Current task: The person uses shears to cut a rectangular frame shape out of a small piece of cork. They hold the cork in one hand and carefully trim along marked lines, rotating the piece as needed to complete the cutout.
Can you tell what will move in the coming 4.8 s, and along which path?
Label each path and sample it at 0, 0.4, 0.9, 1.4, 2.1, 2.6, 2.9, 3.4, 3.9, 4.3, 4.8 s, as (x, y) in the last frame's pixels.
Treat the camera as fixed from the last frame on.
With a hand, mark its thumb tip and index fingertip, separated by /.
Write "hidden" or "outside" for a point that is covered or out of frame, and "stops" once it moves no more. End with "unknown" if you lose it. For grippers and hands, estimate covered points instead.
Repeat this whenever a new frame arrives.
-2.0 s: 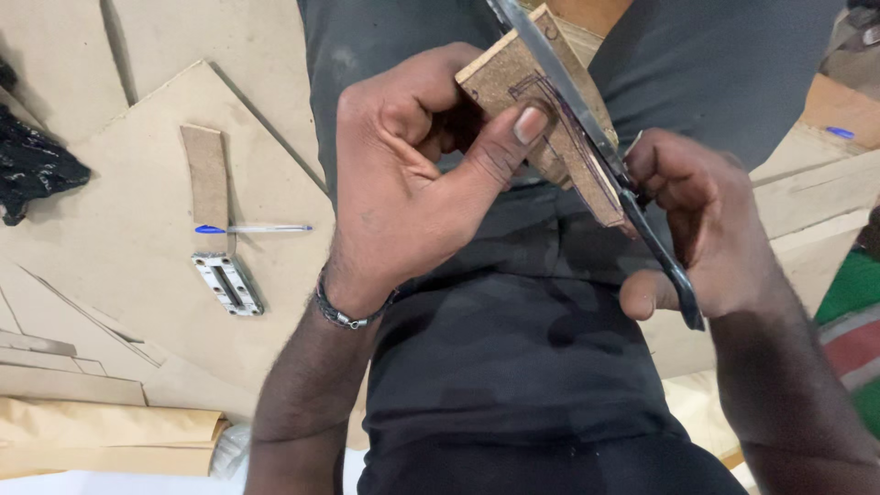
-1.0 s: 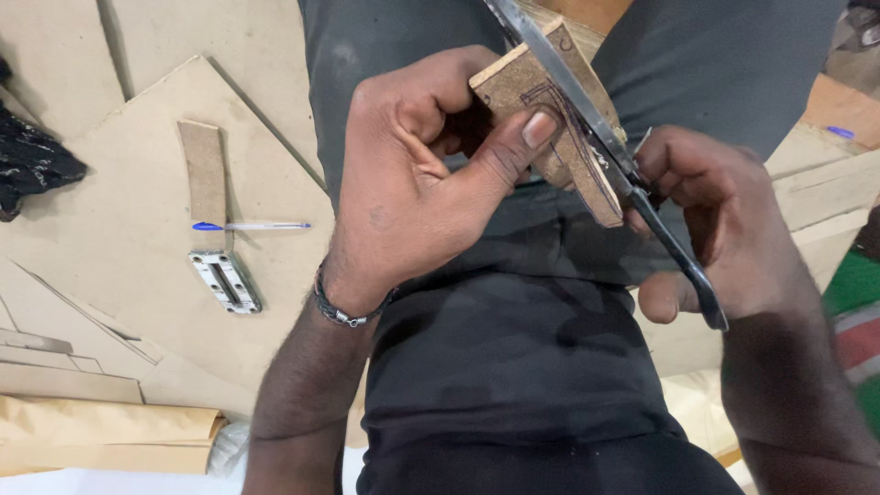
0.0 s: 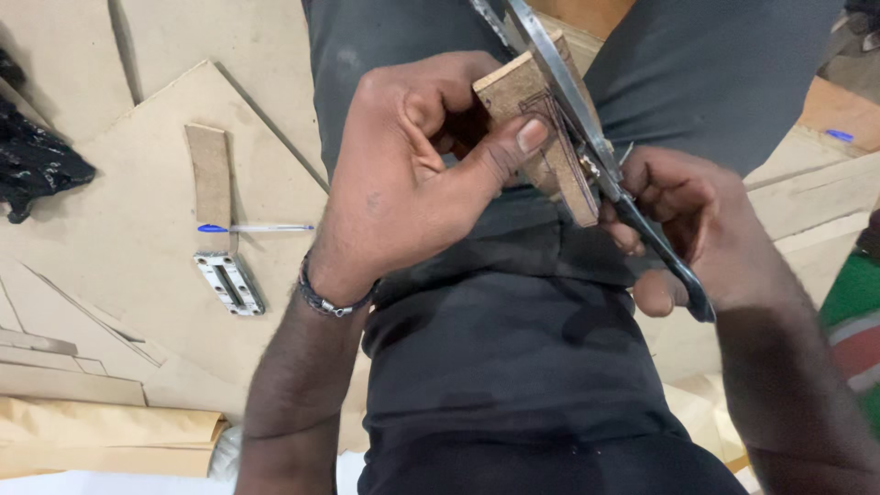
black-handled metal shears: (605, 162) (604, 165) (585, 169) (552, 183) (554, 176) (561, 189) (561, 180) (559, 199) (580, 215) (614, 188) (609, 209)
rectangular marked cork piece: (545, 110) (546, 120) (519, 126) (502, 141) (505, 138) (507, 145) (506, 136) (502, 158) (502, 182) (548, 129) (539, 143)
left hand: (542, 126)/(518, 138) (539, 141)/(524, 148) (475, 109)/(514, 79) (447, 112)/(530, 92) (441, 121)/(502, 62) (454, 139)/(523, 56) (452, 119)/(543, 88) (454, 138)/(538, 132) (467, 146)/(548, 150) (542, 164)/(532, 168) (520, 177)/(523, 182)
right hand: (656, 314)/(627, 223) (648, 313)/(648, 228) (686, 311)/(576, 236) (706, 320)/(521, 257) (657, 315)/(523, 232) (645, 339)/(547, 248) (674, 318)/(562, 265) (731, 311)/(568, 279) (681, 246)/(602, 280) (706, 270)/(613, 259) (697, 276)/(610, 268)

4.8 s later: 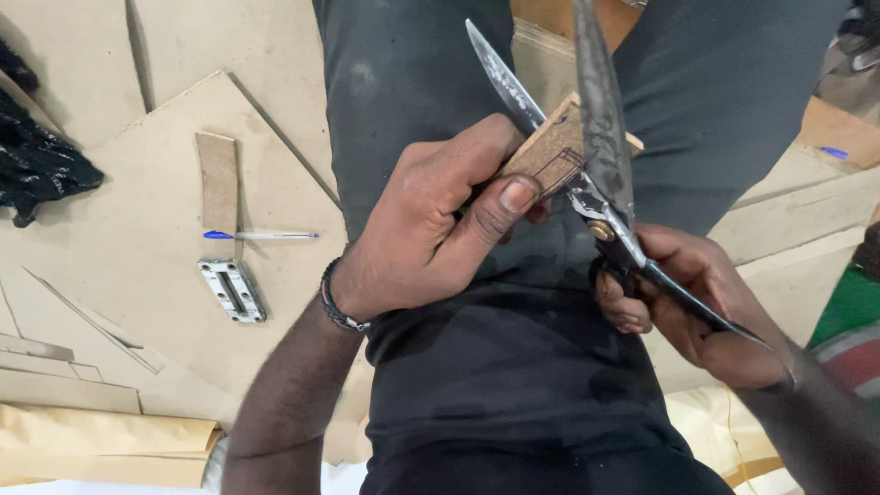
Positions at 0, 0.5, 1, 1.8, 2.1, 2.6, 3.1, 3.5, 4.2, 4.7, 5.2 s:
black-handled metal shears: (613, 221) (636, 233) (633, 226) (628, 232) (627, 218) (610, 218) (621, 224) (619, 220) (607, 221) (603, 176) (614, 169)
rectangular marked cork piece: (550, 157) (546, 173) (545, 168) (541, 175) (552, 153) (550, 162) (549, 163) (544, 161) (536, 168) (519, 104) (530, 63)
left hand: (532, 190)/(532, 194) (536, 199)/(531, 208) (536, 193)/(523, 209) (529, 195)/(509, 212) (539, 168)/(515, 167) (558, 173)/(527, 185) (547, 182)/(524, 190) (549, 177)/(531, 177) (537, 184)/(512, 183) (515, 130)/(493, 116) (552, 136)/(553, 138)
right hand: (702, 288)/(613, 279) (717, 356)/(682, 287) (684, 335)/(680, 288) (696, 364)/(680, 295) (677, 352)/(655, 280) (706, 349)/(618, 269) (699, 353)/(654, 278) (703, 349)/(650, 274) (651, 341)/(648, 279) (700, 264)/(604, 257) (651, 336)/(577, 238)

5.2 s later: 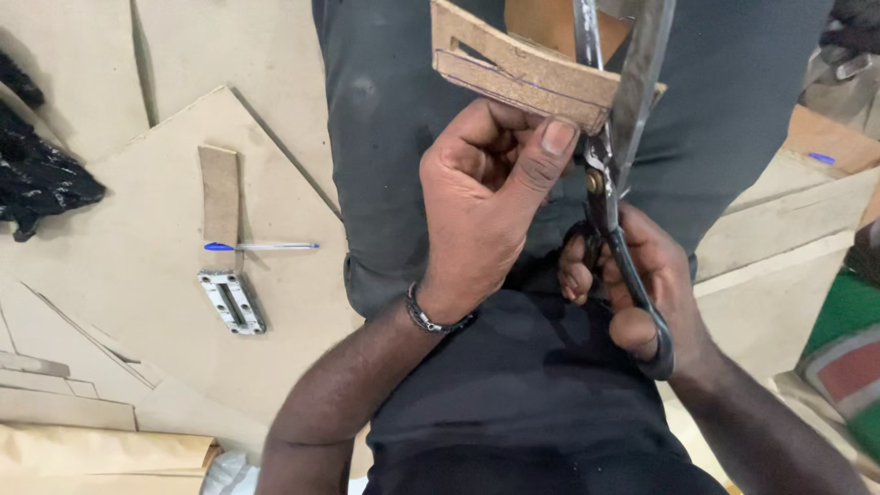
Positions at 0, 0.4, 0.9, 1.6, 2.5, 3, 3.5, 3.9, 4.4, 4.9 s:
black-handled metal shears: (609, 176) (616, 194) (622, 194) (624, 204) (630, 200) (639, 197) (646, 197) (627, 189) (638, 190) (643, 193)
rectangular marked cork piece: (525, 76) (502, 65) (533, 64) (535, 75) (527, 80) (538, 84) (539, 86) (535, 84) (524, 88) (518, 98)
left hand: (548, 145)/(549, 146) (560, 131)/(542, 129) (572, 126)/(537, 137) (566, 140)/(537, 146) (558, 134)/(545, 154) (561, 143)/(544, 165) (563, 146)/(551, 166) (564, 151)/(548, 171) (565, 158)/(548, 184) (553, 159)/(543, 178)
right hand: (651, 338)/(575, 245) (671, 340)/(605, 248) (664, 331)/(642, 253) (678, 354)/(652, 262) (670, 336)/(670, 255) (683, 349)/(682, 257) (683, 333)/(694, 261) (688, 350)/(674, 254) (674, 334)/(703, 257) (688, 340)/(694, 254)

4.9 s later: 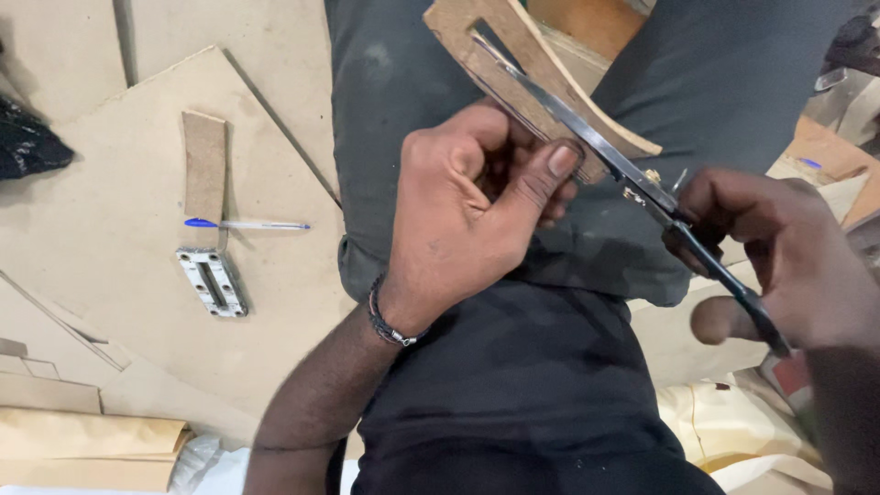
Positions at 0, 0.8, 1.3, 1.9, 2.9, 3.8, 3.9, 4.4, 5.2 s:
black-handled metal shears: (646, 188) (605, 175) (473, 132) (483, 127) (487, 126) (505, 139) (524, 127) (627, 79) (619, 148)
rectangular marked cork piece: (529, 83) (485, 98) (398, 54) (408, 73) (405, 81) (398, 82) (399, 79) (406, 48) (562, 45)
narrow cork offcut strip: hidden hidden hidden hidden hidden (195, 58) (190, 11) stops
left hand: (571, 147)/(557, 166) (515, 152)/(515, 160) (400, 85)/(390, 125) (417, 96)/(407, 134) (418, 102)/(419, 132) (265, 107)/(256, 94) (271, 83)/(241, 65) (322, 1)/outside (566, 63)/(569, 42)
right hand: (683, 335)/(691, 251) (657, 304)/(673, 234) (546, 225)/(521, 205) (539, 219)/(539, 194) (545, 221)/(554, 179) (582, 225)/(573, 202) (634, 219)/(585, 200) (630, 205)/(619, 146) (604, 275)/(592, 215)

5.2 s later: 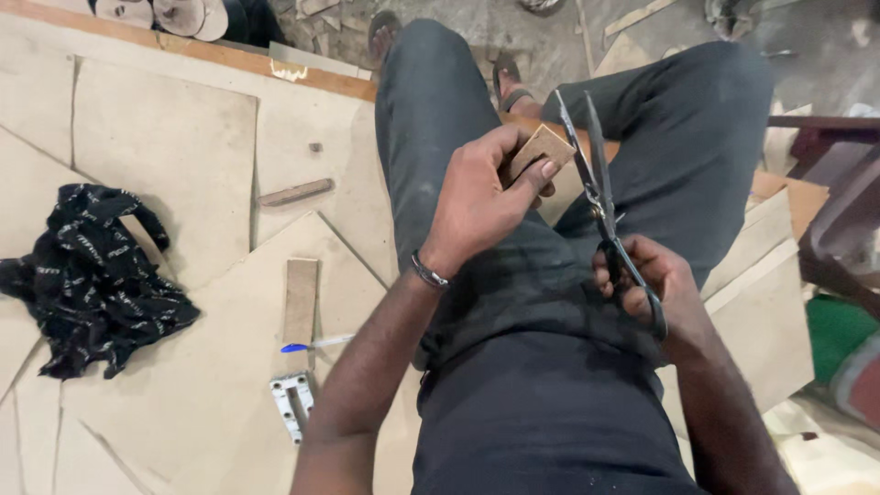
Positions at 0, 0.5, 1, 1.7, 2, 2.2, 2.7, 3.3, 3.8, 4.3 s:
black-handled metal shears: (602, 209) (578, 201) (563, 210) (554, 227) (551, 226) (555, 217) (588, 214) (592, 245) (587, 240) (593, 234)
rectangular marked cork piece: (539, 157) (531, 167) (529, 182) (521, 202) (520, 197) (523, 185) (521, 160) (521, 187) (517, 194) (471, 186)
left hand: (550, 164)/(546, 153) (555, 164)/(550, 172) (561, 173)/(552, 177) (560, 186)/(543, 192) (556, 180)/(540, 186) (560, 180)/(536, 177) (549, 155)/(532, 130) (552, 208)/(566, 149) (546, 209)/(542, 160) (569, 220)/(494, 182)
right hand: (631, 298)/(602, 265) (600, 291)/(586, 248) (569, 303)/(580, 249) (555, 311)/(577, 266) (550, 306)/(576, 268) (563, 305)/(574, 264) (664, 285)/(586, 268) (689, 306)/(604, 289) (681, 300)/(599, 293) (689, 308)/(613, 292)

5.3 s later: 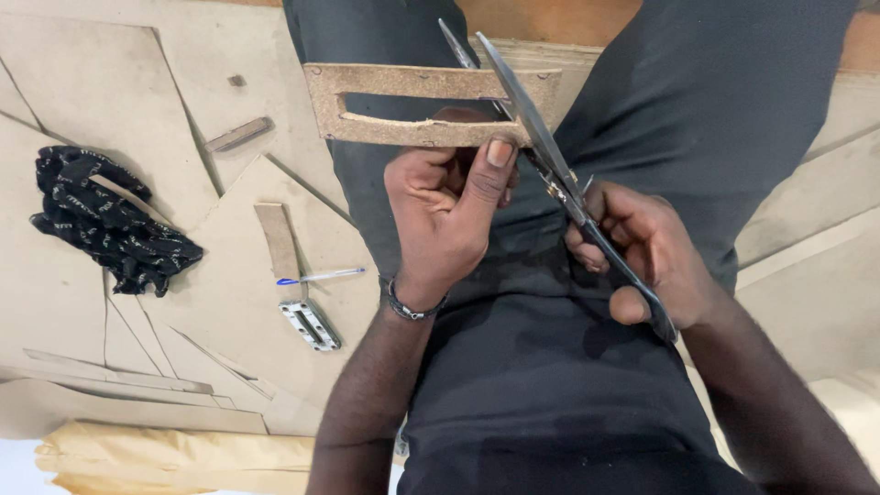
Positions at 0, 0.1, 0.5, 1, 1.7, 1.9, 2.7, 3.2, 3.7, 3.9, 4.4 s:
black-handled metal shears: (564, 187) (566, 188) (564, 186) (550, 179) (514, 190) (512, 193) (509, 201) (634, 73) outside outside outside
rectangular marked cork piece: (429, 106) (431, 104) (433, 99) (426, 87) (370, 118) (371, 133) (339, 137) (448, 93) (567, 67) (554, 60) (510, 45)
left hand: (505, 150)/(514, 161) (505, 150)/(518, 160) (508, 137)/(519, 144) (515, 134)/(495, 118) (479, 158)/(468, 141) (478, 158)/(473, 131) (402, 150)/(400, 129) (473, 158)/(472, 145) (513, 165)/(513, 152) (497, 145)/(500, 132) (466, 133)/(462, 112)
right hand: (637, 314)/(592, 240) (634, 308)/(596, 241) (623, 307)/(595, 245) (564, 305)/(579, 236) (519, 310)/(546, 230) (523, 310)/(538, 237) (531, 318)/(547, 244) (594, 193)/(588, 160) (581, 114)/(588, 93) (560, 95)/(578, 80) (524, 80)/(552, 61)

